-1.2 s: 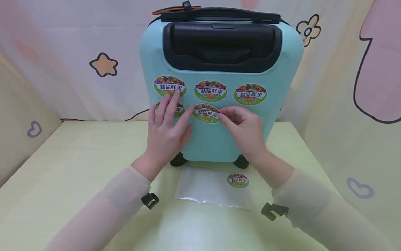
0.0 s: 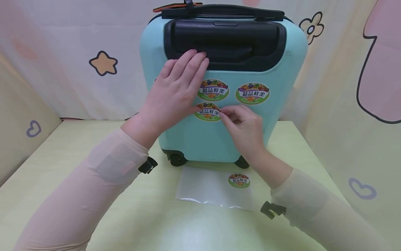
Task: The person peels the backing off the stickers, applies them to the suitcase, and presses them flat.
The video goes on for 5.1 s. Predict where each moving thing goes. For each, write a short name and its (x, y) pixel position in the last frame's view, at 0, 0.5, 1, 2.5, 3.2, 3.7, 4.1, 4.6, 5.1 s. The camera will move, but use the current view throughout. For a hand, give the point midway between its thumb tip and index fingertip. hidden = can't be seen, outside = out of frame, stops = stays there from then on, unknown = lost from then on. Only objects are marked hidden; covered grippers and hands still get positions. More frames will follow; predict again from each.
left hand: (207, 90) (208, 91) (207, 90) (209, 85) (212, 79) (213, 81) (215, 82) stops
right hand: (221, 115) (221, 114) (222, 114) (207, 124) (194, 126) (202, 124) (207, 125) (200, 129) (208, 127)

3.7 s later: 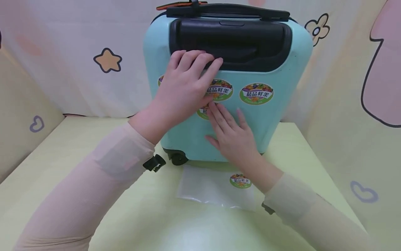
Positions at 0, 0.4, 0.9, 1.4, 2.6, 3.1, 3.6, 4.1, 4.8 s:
left hand: (217, 81) (219, 82) (219, 86) (220, 85) (222, 86) (225, 84) (224, 82) (225, 79) (224, 78)
right hand: (205, 124) (210, 124) (203, 129) (211, 126) (200, 131) (200, 127) (207, 122) (213, 121) (208, 131)

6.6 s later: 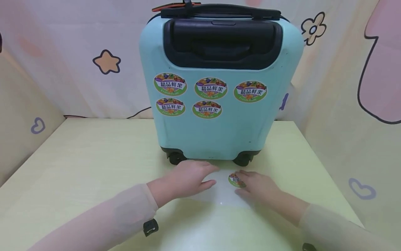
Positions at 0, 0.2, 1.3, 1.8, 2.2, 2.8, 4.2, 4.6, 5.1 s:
oval fruit sticker: (238, 180) (235, 179) hidden (225, 180) (233, 177) (235, 167) (222, 161) (225, 159) (231, 145)
translucent sticker backing sheet: (218, 188) (218, 191) (205, 203) (202, 196) (203, 194) (204, 197) (198, 197) stops
left hand: (218, 173) (218, 176) (219, 174) (212, 173) (209, 173) (213, 169) (226, 167) (218, 160) (216, 145)
right hand: (236, 178) (233, 178) (223, 180) (230, 177) (242, 172) (247, 165) (227, 165) (234, 154) (244, 143)

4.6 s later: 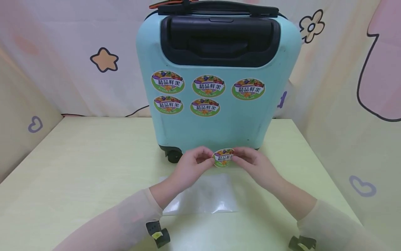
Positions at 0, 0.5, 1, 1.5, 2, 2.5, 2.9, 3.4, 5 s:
oval fruit sticker: (224, 158) (229, 143) (241, 118) (240, 114) stops
left hand: (216, 158) (214, 143) (223, 90) (233, 90) unknown
right hand: (232, 153) (243, 142) (253, 120) (252, 116) (251, 115) (253, 113) (228, 129) (226, 130) (242, 126)

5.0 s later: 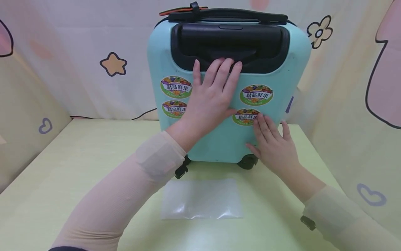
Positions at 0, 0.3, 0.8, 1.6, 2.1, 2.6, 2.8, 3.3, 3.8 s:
right hand: (248, 131) (243, 132) (230, 128) (236, 124) (242, 124) (246, 127) (237, 129) (231, 127) unknown

